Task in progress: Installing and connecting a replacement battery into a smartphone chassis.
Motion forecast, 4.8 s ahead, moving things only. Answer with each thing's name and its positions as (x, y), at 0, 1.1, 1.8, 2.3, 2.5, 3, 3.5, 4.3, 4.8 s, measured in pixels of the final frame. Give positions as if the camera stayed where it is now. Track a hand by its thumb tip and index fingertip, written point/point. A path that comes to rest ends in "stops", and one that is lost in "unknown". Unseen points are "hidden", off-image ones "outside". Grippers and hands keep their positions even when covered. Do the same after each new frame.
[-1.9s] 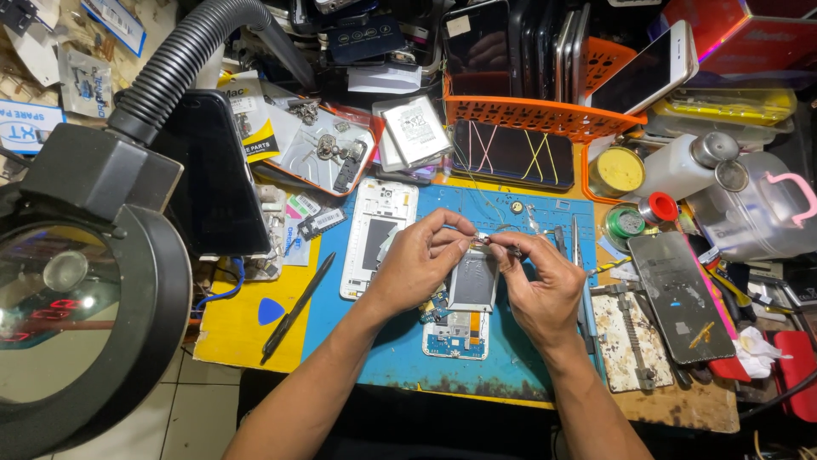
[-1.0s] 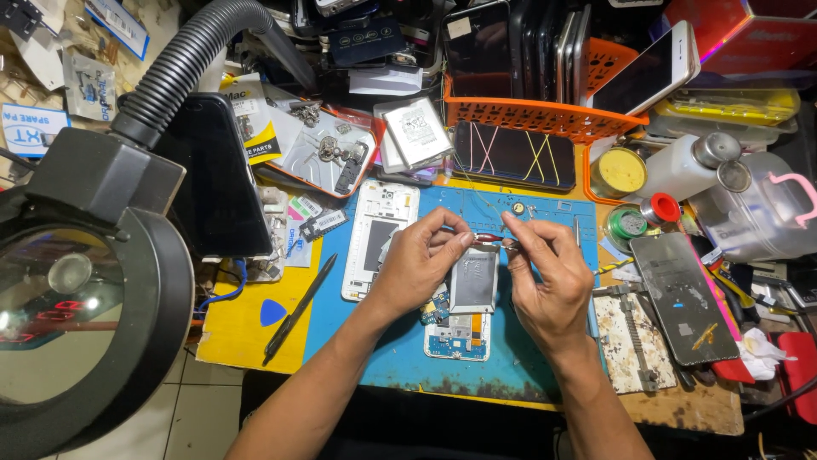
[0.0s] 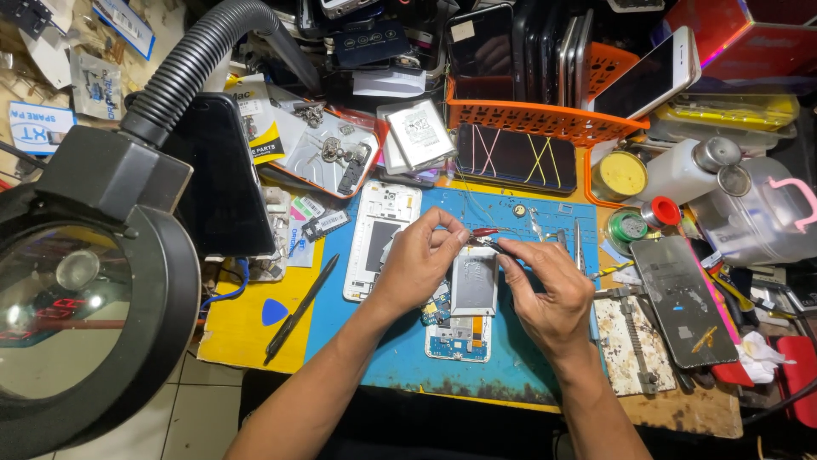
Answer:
right hand: (499, 254)/(499, 242) (492, 252)/(490, 242) (492, 251)/(490, 243) (490, 257)/(487, 245) (489, 259)/(486, 247) (490, 266)/(487, 246) stops

